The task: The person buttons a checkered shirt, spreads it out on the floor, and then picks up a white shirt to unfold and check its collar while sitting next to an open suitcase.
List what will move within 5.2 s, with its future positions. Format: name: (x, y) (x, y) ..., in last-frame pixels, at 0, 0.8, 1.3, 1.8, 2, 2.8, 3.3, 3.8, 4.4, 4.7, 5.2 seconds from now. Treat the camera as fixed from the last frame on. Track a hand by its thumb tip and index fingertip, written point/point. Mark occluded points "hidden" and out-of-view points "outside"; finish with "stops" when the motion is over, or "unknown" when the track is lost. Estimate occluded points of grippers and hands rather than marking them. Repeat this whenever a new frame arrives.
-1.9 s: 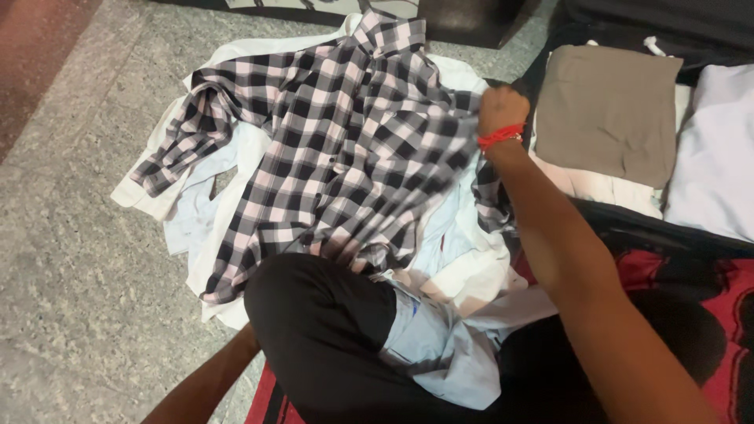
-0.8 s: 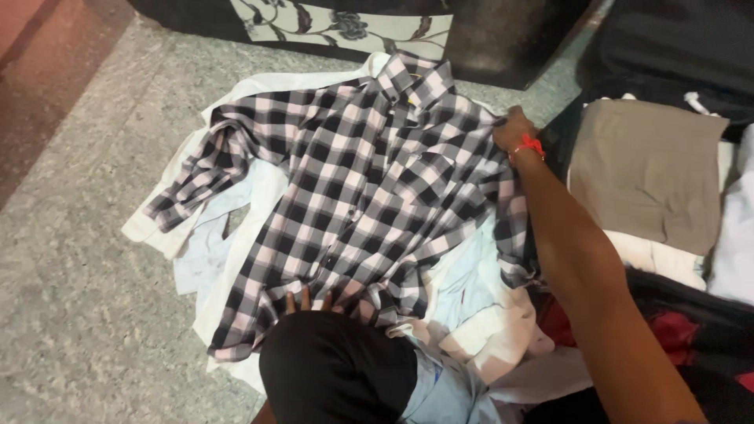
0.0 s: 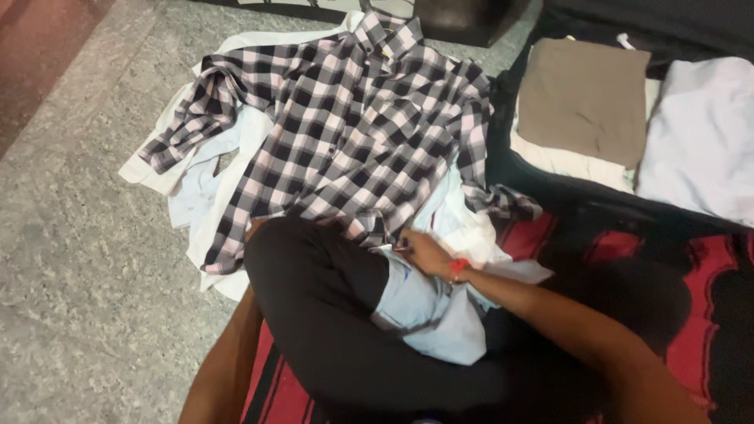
left hand: (306, 249)/(304, 236) (340, 290)/(342, 277) (225, 243)/(218, 241) (225, 231)/(206, 225) (295, 243)/(286, 214) (301, 259)/(301, 235) (309, 267)/(309, 253) (307, 274)/(306, 258) (276, 236)/(270, 229) (272, 265)/(271, 251) (301, 270)/(295, 258)
right hand: (399, 246)/(403, 236) (391, 220)/(391, 206) (345, 254)/(332, 243) (348, 264)/(338, 258) (350, 261)/(341, 256) (396, 72)/(390, 44) (391, 44)/(397, 45) (407, 21)/(415, 16) (390, 59)/(394, 47) (398, 59)/(397, 56) (363, 82)/(365, 62)

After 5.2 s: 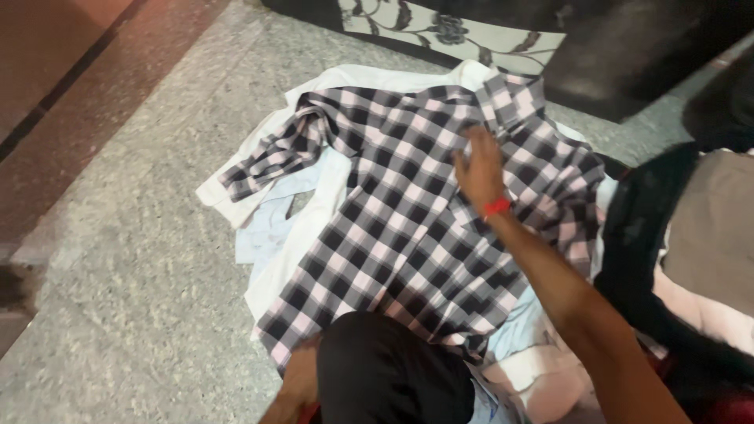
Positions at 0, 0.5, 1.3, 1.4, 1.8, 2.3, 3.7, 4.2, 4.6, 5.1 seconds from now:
pink and black checkered shirt: (418, 218) (418, 205) stops
left hand: (339, 351)/(335, 331) (281, 148)/(253, 111) (297, 134)/(298, 134) (279, 105)/(281, 104) (280, 153)/(245, 127) (222, 145)/(225, 127) (272, 143)/(228, 119) (240, 121)/(234, 112) (208, 125)/(209, 109) (262, 155)/(257, 143)
right hand: (457, 154)/(465, 134) (387, 218)/(397, 190) stops

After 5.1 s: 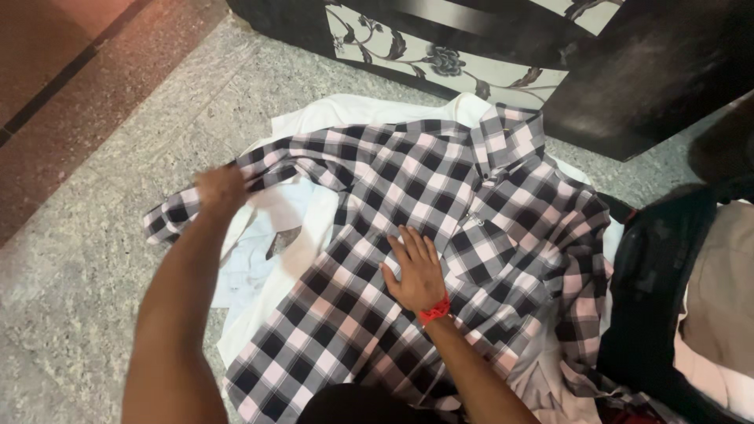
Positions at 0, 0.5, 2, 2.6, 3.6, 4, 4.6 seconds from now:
pink and black checkered shirt: (415, 247) (417, 241) (413, 230) (409, 241) (411, 239) (411, 237) (404, 253)
left hand: (247, 189)/(242, 176) (346, 126)/(333, 104) (563, 236)/(550, 207) (533, 392)/(510, 412) (537, 400)/(538, 395) outside/(521, 396) (517, 406)/(517, 390)
right hand: (384, 263)/(392, 237) (383, 258)/(392, 229) (658, 389)/(662, 370) (594, 395)/(592, 394) (588, 398)/(588, 392) (594, 421)/(635, 419) (555, 372)/(557, 364)

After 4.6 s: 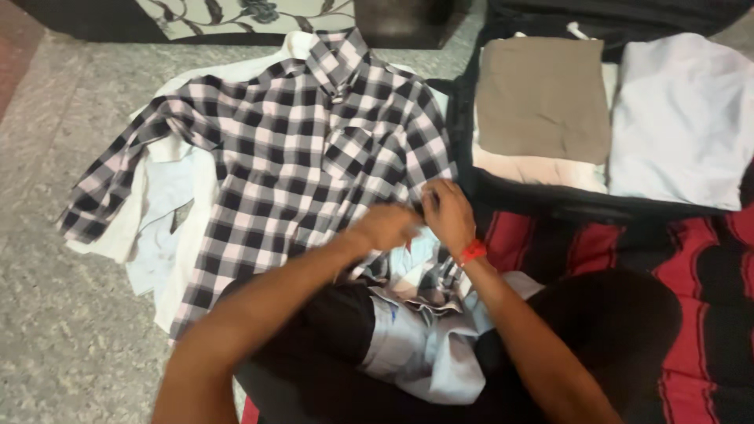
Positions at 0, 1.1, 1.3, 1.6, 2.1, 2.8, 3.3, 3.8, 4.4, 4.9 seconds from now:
pink and black checkered shirt: (297, 171) (298, 178) (311, 172) (312, 175) (306, 164) stops
pale bluish-white collared shirt: (681, 121) (681, 121) (681, 121) (681, 121) (681, 121) (681, 121) (681, 121) (734, 94) (667, 44) (612, 90)
left hand: (412, 237)/(412, 228) (302, 256)/(300, 223) (272, 254)/(250, 226) (269, 264)/(240, 242) (289, 171)/(273, 159) (331, 146)/(314, 113) (343, 151)/(341, 113) (417, 206)/(416, 159) (458, 203)/(449, 164) (460, 207)/(457, 184)
right hand: (423, 198)/(423, 193) (385, 263)/(371, 240) (364, 265)/(352, 252) (365, 276)/(347, 268) (353, 216)/(349, 196) (351, 217)/(345, 159) (463, 131)/(469, 102) (627, 141)/(696, 100) (617, 134)/(623, 103) (539, 157)/(542, 132)

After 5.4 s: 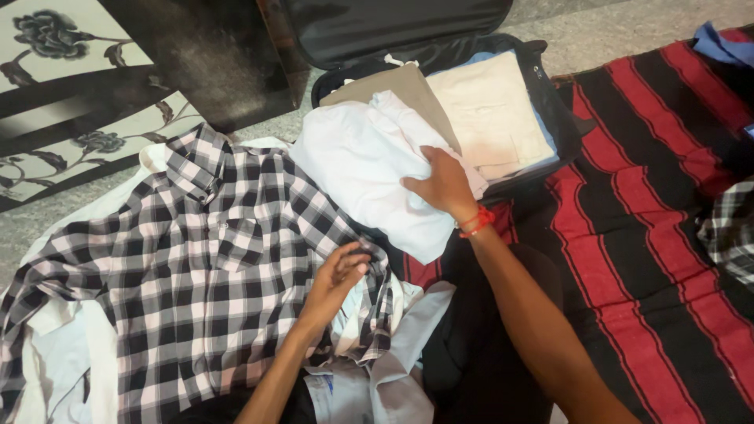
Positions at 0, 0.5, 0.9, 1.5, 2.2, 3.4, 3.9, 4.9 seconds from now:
pale bluish-white collared shirt: (377, 171) (375, 189) (362, 198) (344, 208) (324, 214) (318, 206) (321, 197) (354, 192)
left hand: (362, 268)/(359, 244) (318, 242)/(321, 226) (319, 247)/(313, 230) (267, 232)/(259, 215) (191, 247)/(189, 230) (133, 259)/(125, 233) (134, 257)/(127, 232) (261, 251)/(252, 240)
right hand: (403, 183)/(421, 148) (349, 294)/(327, 272) (379, 219)/(382, 175) (410, 165)/(404, 147) (484, 142)/(483, 133) (482, 102)/(489, 99) (487, 104)/(504, 87) (442, 168)/(454, 157)

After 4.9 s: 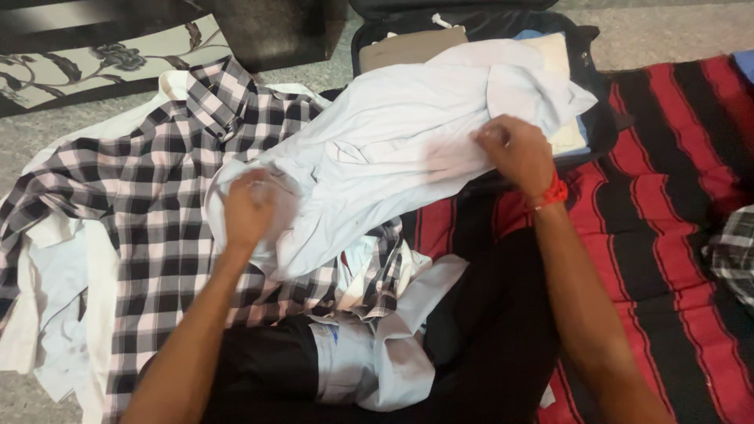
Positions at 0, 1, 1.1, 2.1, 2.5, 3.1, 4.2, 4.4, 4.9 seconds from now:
pale bluish-white collared shirt: (377, 153) (395, 167) (398, 167) (393, 172) (388, 171) (397, 175) (403, 164) stops
left hand: (273, 200)/(265, 186) (411, 276)/(395, 231) (408, 275)/(390, 228) (383, 301)/(393, 290) (381, 314)/(387, 305) (347, 216)/(346, 204) (297, 149)/(251, 108) (299, 158)/(268, 134) (312, 171)/(289, 147)
right hand: (476, 140)/(489, 131) (574, 133)/(580, 120) (582, 134)/(591, 120) (477, 142)/(511, 110) (570, 144)/(599, 145) (517, 123)/(533, 107) (439, 54)/(451, 14) (417, 125)/(421, 101) (417, 68)/(422, 59)

